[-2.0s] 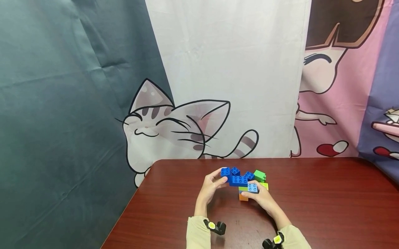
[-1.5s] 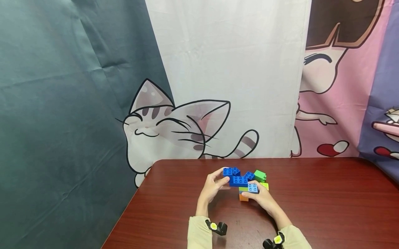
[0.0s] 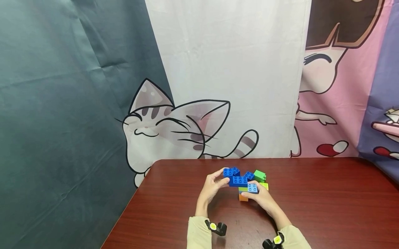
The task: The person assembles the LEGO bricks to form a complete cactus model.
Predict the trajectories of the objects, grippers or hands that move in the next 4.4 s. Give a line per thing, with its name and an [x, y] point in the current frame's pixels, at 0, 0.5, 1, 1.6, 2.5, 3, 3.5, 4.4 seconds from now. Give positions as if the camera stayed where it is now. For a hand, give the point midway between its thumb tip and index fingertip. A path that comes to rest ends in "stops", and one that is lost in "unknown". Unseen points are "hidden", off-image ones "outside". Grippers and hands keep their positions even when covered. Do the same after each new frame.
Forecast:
lime green flat brick: [264, 186] [264, 186] [264, 186] [261, 186] [262, 187] [260, 184] [260, 180] [257, 181]
right hand: [244, 189] [245, 188] [249, 183] [263, 182] [264, 188] [261, 185] [259, 182] [258, 183]

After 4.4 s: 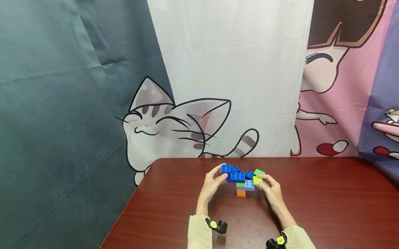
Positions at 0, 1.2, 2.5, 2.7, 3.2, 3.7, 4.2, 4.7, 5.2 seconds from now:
right hand: [258, 182] [253, 179] [253, 181] [252, 181] [252, 181] [252, 182] [251, 182] [248, 179] [247, 179]

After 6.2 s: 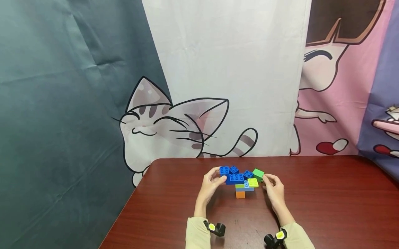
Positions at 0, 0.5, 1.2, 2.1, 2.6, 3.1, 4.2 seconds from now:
right hand: [265, 176] [265, 174] [263, 177] [265, 174] [264, 173] [265, 173] [254, 178]

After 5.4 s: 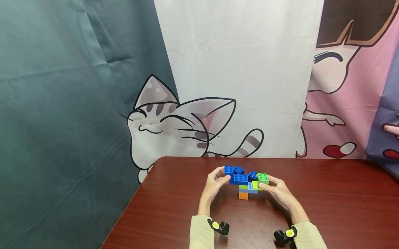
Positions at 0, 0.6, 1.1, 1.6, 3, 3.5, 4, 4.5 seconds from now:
blue square brick: [252, 176] [252, 176] [252, 176] [252, 176] [264, 172] [264, 166] [258, 164] [250, 169]
right hand: [260, 181] [259, 183] [259, 186] [262, 178] [266, 175] [268, 164] [262, 163] [253, 167]

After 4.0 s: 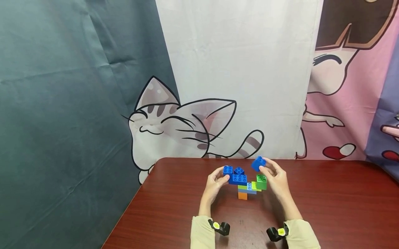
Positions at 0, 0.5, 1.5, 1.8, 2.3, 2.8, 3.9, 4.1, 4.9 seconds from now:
blue square brick: [259, 164] [250, 169] [248, 173] stops
right hand: [262, 163] [253, 167] [249, 173] stops

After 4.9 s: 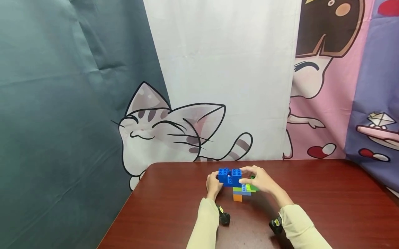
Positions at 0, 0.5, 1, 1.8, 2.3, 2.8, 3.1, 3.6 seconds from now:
green square brick: [254, 184] [254, 184] [253, 184] [253, 181] [253, 181] [254, 183] [260, 188] [262, 187]
blue square brick: [229, 172] [212, 170] [226, 159] [236, 167] [237, 167] [237, 167] [242, 164] [244, 163]
left hand: [221, 178] [212, 171] [223, 158] [236, 165] [236, 165] [230, 165] [228, 174] [232, 177]

